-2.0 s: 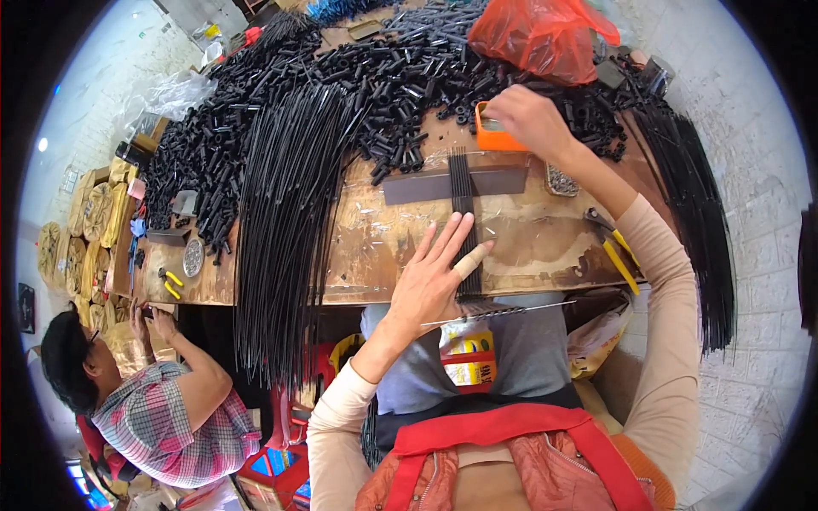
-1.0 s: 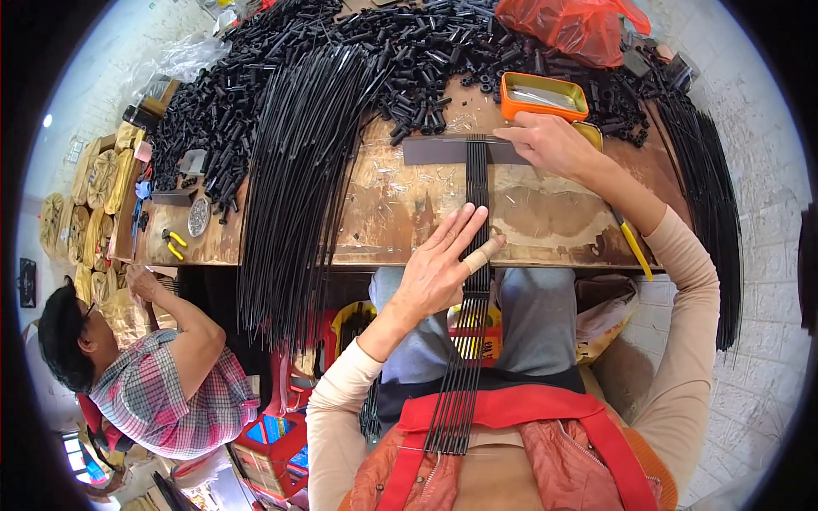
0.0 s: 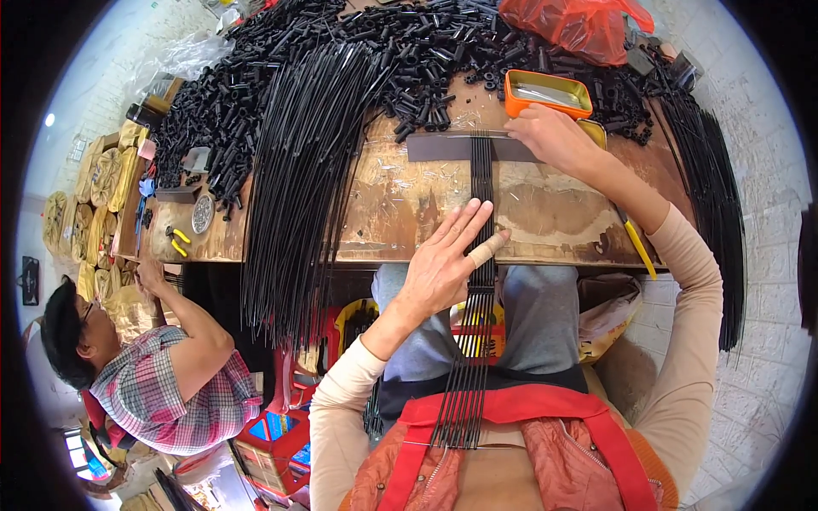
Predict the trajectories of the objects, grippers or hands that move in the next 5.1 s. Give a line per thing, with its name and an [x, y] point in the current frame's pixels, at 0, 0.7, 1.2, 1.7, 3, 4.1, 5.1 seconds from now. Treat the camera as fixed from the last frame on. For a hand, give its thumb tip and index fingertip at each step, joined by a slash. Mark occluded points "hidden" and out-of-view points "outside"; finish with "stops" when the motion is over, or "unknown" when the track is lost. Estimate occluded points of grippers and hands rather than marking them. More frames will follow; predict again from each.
bundle of black umbrella ribs: hidden [482, 254] [593, 312] [545, 320] [486, 279] [496, 277] [487, 424]
thin metal wire: [478, 135] [480, 136] hidden hidden hidden hidden [465, 334]
right hand: [520, 136]/[512, 130] [483, 329]/[454, 292] [696, 267]/[622, 243] [541, 306]/[534, 274] [482, 282]/[470, 270] [486, 281]/[479, 271] [467, 373]/[461, 363]

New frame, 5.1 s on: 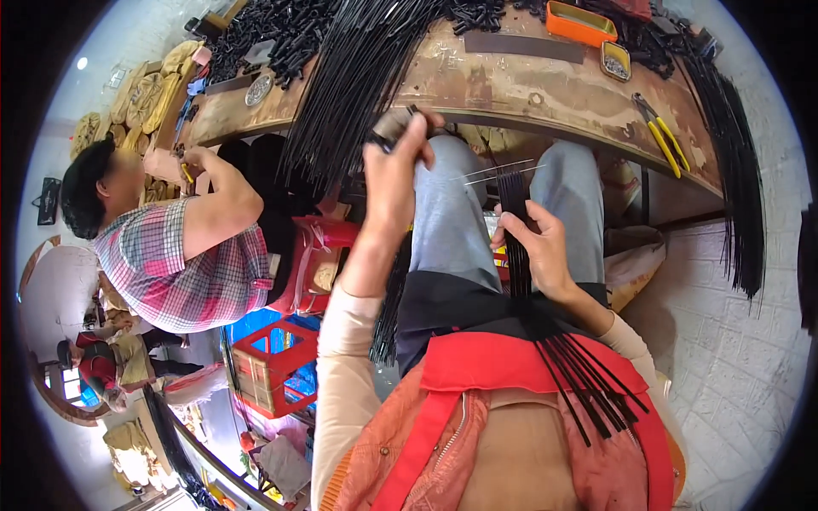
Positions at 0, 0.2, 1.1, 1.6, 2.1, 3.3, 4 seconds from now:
black plastic runner sleeve: [382, 141] [409, 150] [423, 165] [430, 173] stops
slim black plastic top cap: [414, 112] hidden hidden [469, 153] stops
left hand: [418, 104]/[433, 109] [430, 126]/[440, 121] [448, 141]/[454, 135] [468, 159]/[474, 154] [470, 163]/[477, 156] [473, 166]/[473, 158] [469, 166]/[468, 159]

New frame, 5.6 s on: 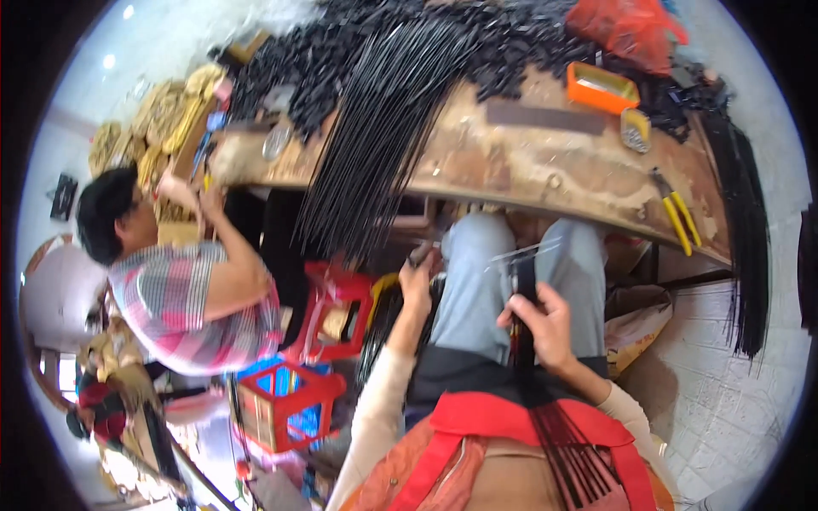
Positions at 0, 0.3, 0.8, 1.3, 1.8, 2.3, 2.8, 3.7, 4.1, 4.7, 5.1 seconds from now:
black plastic runner sleeve: [419, 254] [453, 152] [450, 203] [446, 253] [453, 253] [454, 252] [453, 252] [446, 277] [447, 274] [455, 269] [462, 274]
slim black plastic top cap: hidden hidden hidden [481, 233] [488, 235] [495, 237] [490, 236] [492, 246] stops
left hand: [428, 252]/[429, 244] [476, 139]/[474, 127] [494, 94]/[477, 83] [476, 240]/[477, 236] [481, 243]/[491, 234] [488, 242]/[489, 223] [488, 243]/[490, 234] [483, 262]/[485, 250] [489, 268]/[486, 249] [486, 267]/[489, 248] [487, 270]/[499, 256]
right hand: [517, 299]/[514, 300] [517, 296]/[514, 298] [523, 292]/[519, 293] [521, 296]/[516, 297] [516, 296]/[511, 294] [516, 296]/[511, 295] [513, 296]/[508, 294] [506, 299]/[503, 294] [511, 290]/[505, 281] [511, 286]/[500, 285] [514, 295]/[502, 287]

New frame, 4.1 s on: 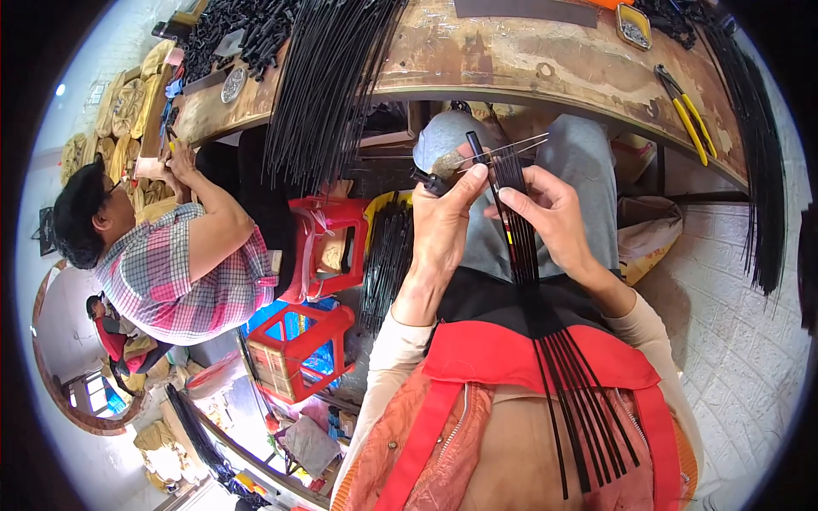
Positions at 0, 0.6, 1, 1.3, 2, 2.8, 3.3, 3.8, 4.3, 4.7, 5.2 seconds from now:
black plastic runner sleeve: [429, 180] [438, 174] [447, 179] [442, 181] [439, 187] [474, 127] [469, 122] [473, 117] [481, 125] [472, 125] [472, 128]
slim black plastic top cap: [476, 146] [477, 144] [483, 147] [486, 152] [478, 155] [489, 156] stops
left hand: [478, 169]/[472, 148] [473, 167]/[475, 147] [475, 171]/[489, 156] [474, 171]/[491, 161] [476, 176]/[496, 163] [491, 140]/[501, 113] [483, 139]/[467, 117] [480, 136]/[476, 114] [486, 146]/[483, 118] [476, 142]/[463, 118] [476, 145]/[466, 120]

